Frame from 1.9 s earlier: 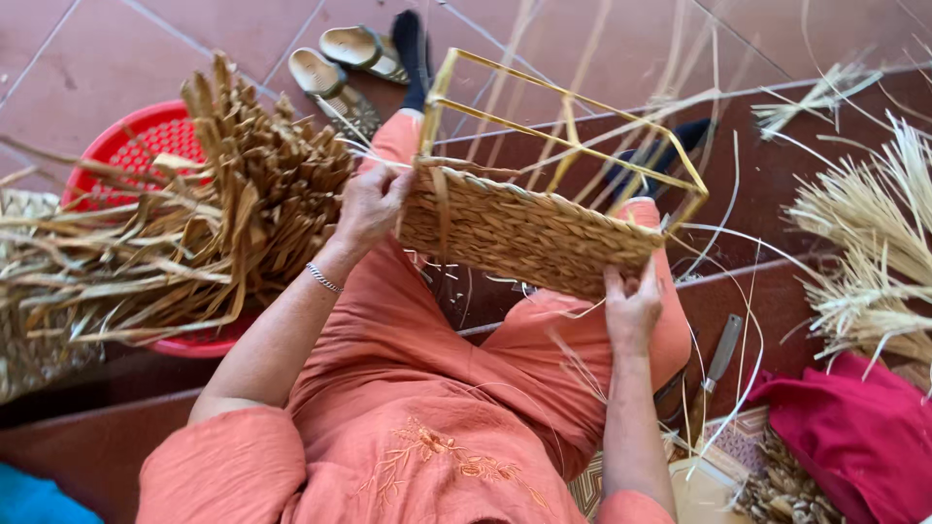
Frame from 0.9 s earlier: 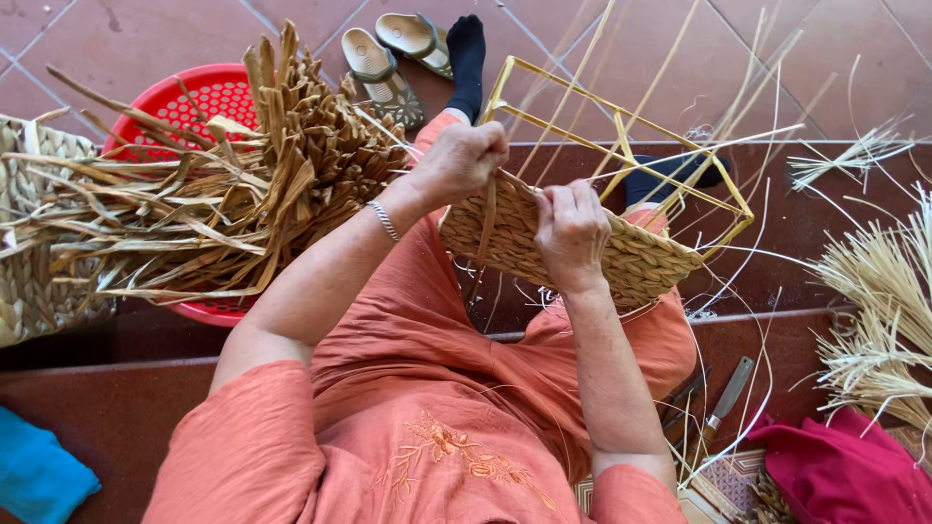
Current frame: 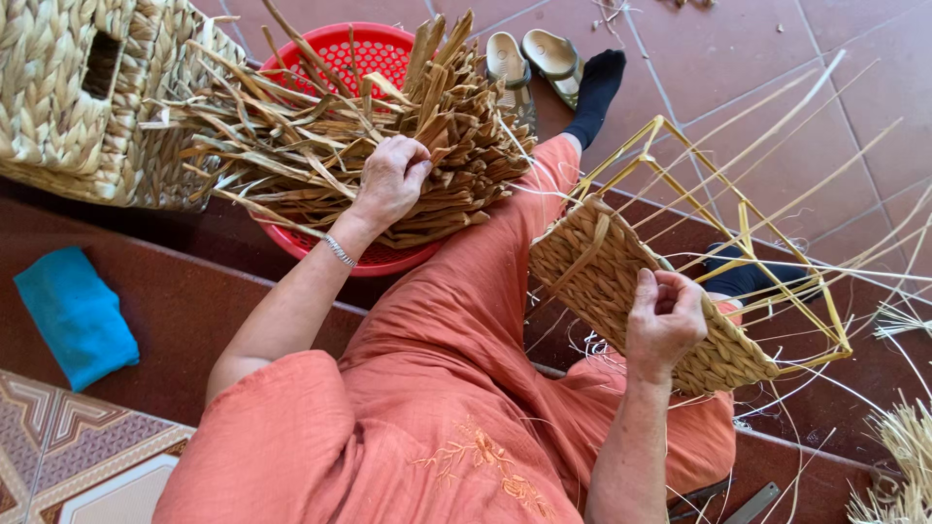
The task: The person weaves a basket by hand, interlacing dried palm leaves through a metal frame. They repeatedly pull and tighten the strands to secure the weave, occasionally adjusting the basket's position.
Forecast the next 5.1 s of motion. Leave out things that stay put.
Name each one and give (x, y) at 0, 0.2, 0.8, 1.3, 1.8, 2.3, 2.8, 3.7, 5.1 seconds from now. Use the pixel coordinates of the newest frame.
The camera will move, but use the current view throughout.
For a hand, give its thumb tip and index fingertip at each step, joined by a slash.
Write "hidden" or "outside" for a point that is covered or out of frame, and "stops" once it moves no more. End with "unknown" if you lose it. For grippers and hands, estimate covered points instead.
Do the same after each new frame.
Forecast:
dried palm leaf strand: hidden (381, 217) (576, 324) (867, 376) (620, 235) (617, 241) (615, 251) (645, 274) (662, 301)
left hand: (431, 165)/(426, 159) (468, 197)/(468, 198) (561, 326)/(552, 327) (583, 221)/(594, 195) (577, 232)/(585, 228) (603, 208)/(615, 183) (609, 221)/(628, 220) (610, 246)/(615, 238) (610, 266)/(642, 258)
right hand: (641, 268)/(654, 276) (594, 269)/(600, 265) (702, 331)/(689, 330) (882, 414)/(894, 404) (609, 234)/(620, 237) (613, 242)/(632, 245) (605, 276)/(615, 275) (660, 282)/(662, 288) (638, 272)/(645, 266)

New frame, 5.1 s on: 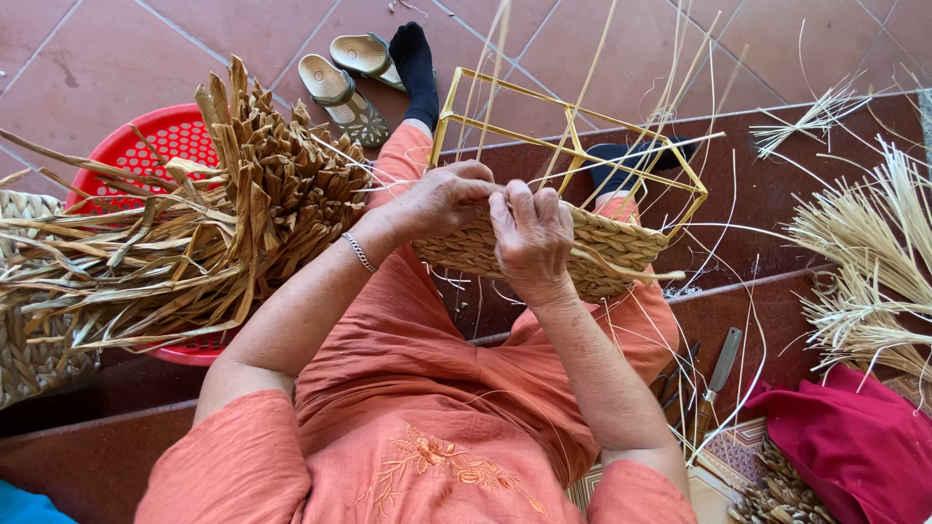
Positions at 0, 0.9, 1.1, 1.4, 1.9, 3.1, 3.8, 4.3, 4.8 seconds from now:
dried palm leaf strand: (539, 221) (535, 210) (530, 204) (520, 198) (517, 200) hidden hidden hidden hidden
dried palm leaf strand: hidden hidden hidden hidden hidden (240, 181) (369, 265) (761, 283) (618, 248)
left hand: (484, 213)/(505, 192) (491, 203)/(509, 176) (490, 187)/(498, 173) (493, 197)/(491, 179) (493, 184)/(489, 175) (249, 184)/(241, 179) (462, 259)/(453, 259) (479, 192)/(480, 163) (471, 206)/(479, 200)
right hand: (502, 206)/(504, 197) (553, 218)/(552, 226) (559, 211)/(565, 210) (515, 198)/(532, 194) (503, 197)/(510, 190) (514, 186)/(533, 169) (508, 222)/(490, 215) (917, 269)/(892, 277) (502, 201)/(511, 203)

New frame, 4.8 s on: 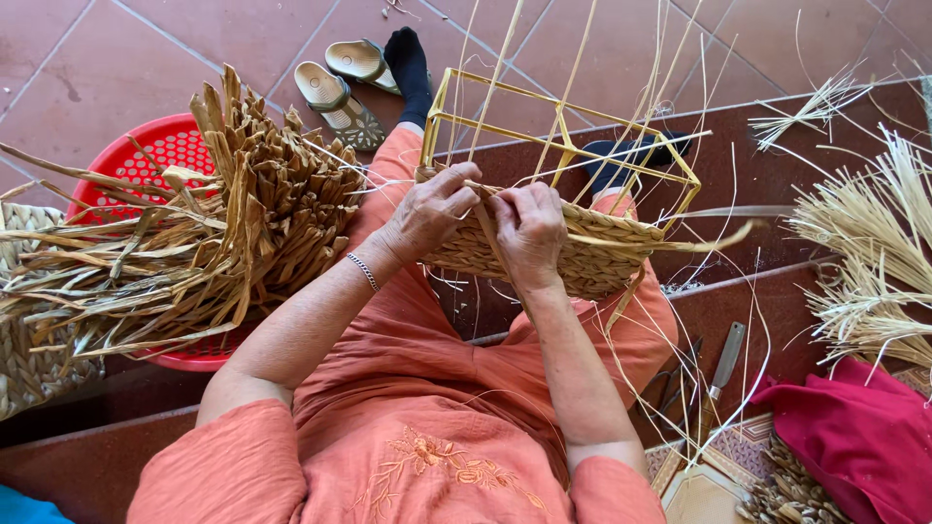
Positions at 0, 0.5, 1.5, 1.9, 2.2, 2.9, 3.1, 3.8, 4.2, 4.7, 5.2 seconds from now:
dried palm leaf strand: (612, 242) (587, 225) (556, 205) (551, 193) (542, 203) (552, 212) (555, 204) (548, 205) (549, 208) (557, 214) (570, 215)
left hand: (464, 204)/(471, 198) (489, 178)/(486, 147) (506, 201)/(509, 181) (501, 198)/(506, 186) (495, 185)/(490, 180) (516, 184)/(526, 177) (498, 213)/(532, 175) (503, 208)/(514, 200) (521, 183)/(519, 175) (514, 198)/(542, 175) (528, 181)/(522, 168)
right hand: (495, 199)/(504, 200) (494, 227)/(517, 226) (563, 203)/(583, 214) (541, 205)/(565, 203) (519, 197)/(547, 212) (563, 226)/(566, 226) (584, 204)/(586, 203) (530, 199)/(554, 199) (545, 210)/(560, 200) (567, 220)/(572, 218) (642, 197)/(660, 196)

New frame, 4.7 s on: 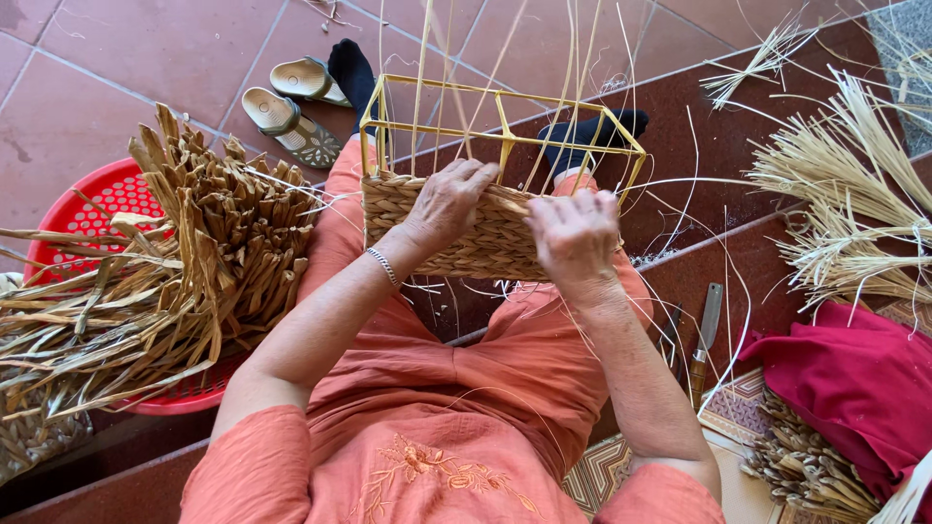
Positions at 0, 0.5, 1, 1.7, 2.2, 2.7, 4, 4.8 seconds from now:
dried palm leaf strand: hidden hidden hidden hidden hidden hidden (360, 307) (619, 241)
left hand: (473, 192)/(495, 164) (483, 173)/(475, 161) (491, 190)/(489, 176) (399, 159)/(370, 141) (382, 142)/(380, 140) (281, 170)/(279, 160) (474, 248)/(474, 234) (486, 218)/(504, 194)
right hand: (527, 205)/(532, 202) (588, 170)/(603, 166) (505, 156)/(496, 149) (531, 169)/(528, 168) (563, 180)/(555, 191) (611, 176)/(609, 180) (509, 225)/(492, 215) (553, 192)/(559, 178)

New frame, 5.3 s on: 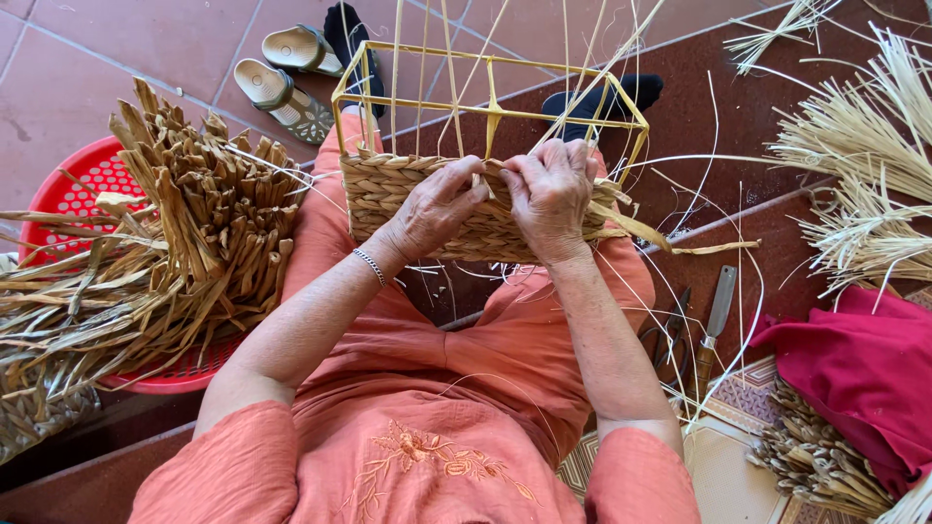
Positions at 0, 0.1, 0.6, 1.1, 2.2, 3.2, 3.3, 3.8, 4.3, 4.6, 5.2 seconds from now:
dried palm leaf strand: (612, 215) (613, 214) (622, 217) (634, 173) (622, 220) (619, 199) (620, 194) (653, 189) (650, 214) (642, 200) (616, 243)
left hand: (471, 202)/(483, 190) (474, 200)/(485, 186) (497, 178)/(512, 157) (520, 197)/(514, 177) (510, 160)/(505, 154) (527, 201)/(542, 179) (536, 203)/(533, 185) (516, 187)/(525, 177) (538, 155)/(538, 114) (540, 161)/(547, 147) (561, 201)/(552, 183)
right hand: (502, 171)/(510, 168) (503, 170)/(508, 163) (542, 183)/(545, 165) (557, 154)/(558, 143) (535, 177)/(552, 180) (579, 175)/(574, 169) (593, 160)/(595, 167) (547, 174)/(570, 175) (555, 216)/(584, 196) (567, 203)/(573, 202) (588, 197)/(591, 189)

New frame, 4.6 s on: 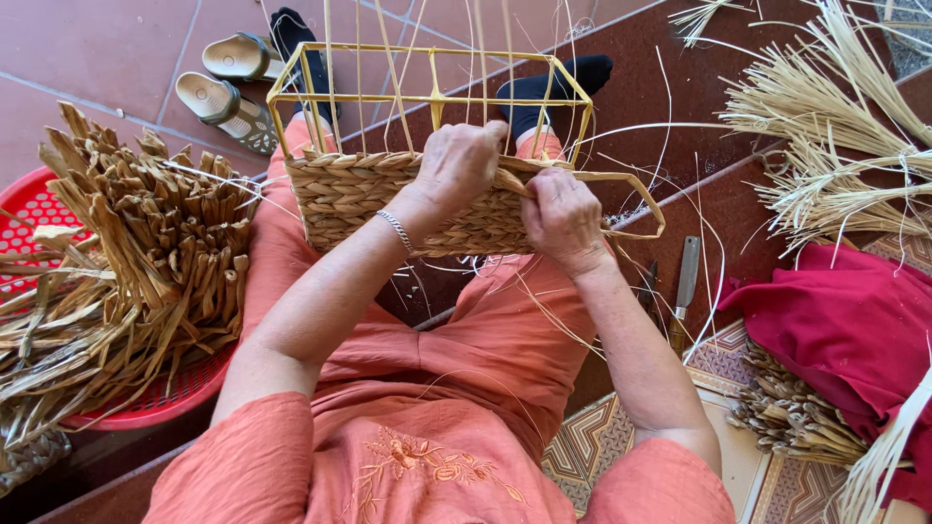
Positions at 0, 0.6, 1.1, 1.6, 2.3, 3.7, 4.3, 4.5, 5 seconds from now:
dried palm leaf strand: (597, 176) (576, 221) (589, 173) (593, 178) (544, 178) (534, 176) (565, 174) (575, 175) (579, 155)
left hand: (494, 148)/(500, 132) (518, 185)/(507, 168) (496, 172)/(498, 164) (498, 143)/(508, 123) (508, 160)/(533, 135) (515, 166)/(515, 160) (522, 162)/(534, 139) (547, 160)/(558, 150) (558, 197)/(547, 173)
right hand: (525, 187)/(531, 185) (543, 178)/(546, 170) (517, 155)/(552, 160) (621, 181)/(641, 185) (544, 206)/(562, 177) (536, 162)/(564, 163) (549, 222)/(571, 194) (563, 203)/(571, 193) (589, 140)/(601, 137)

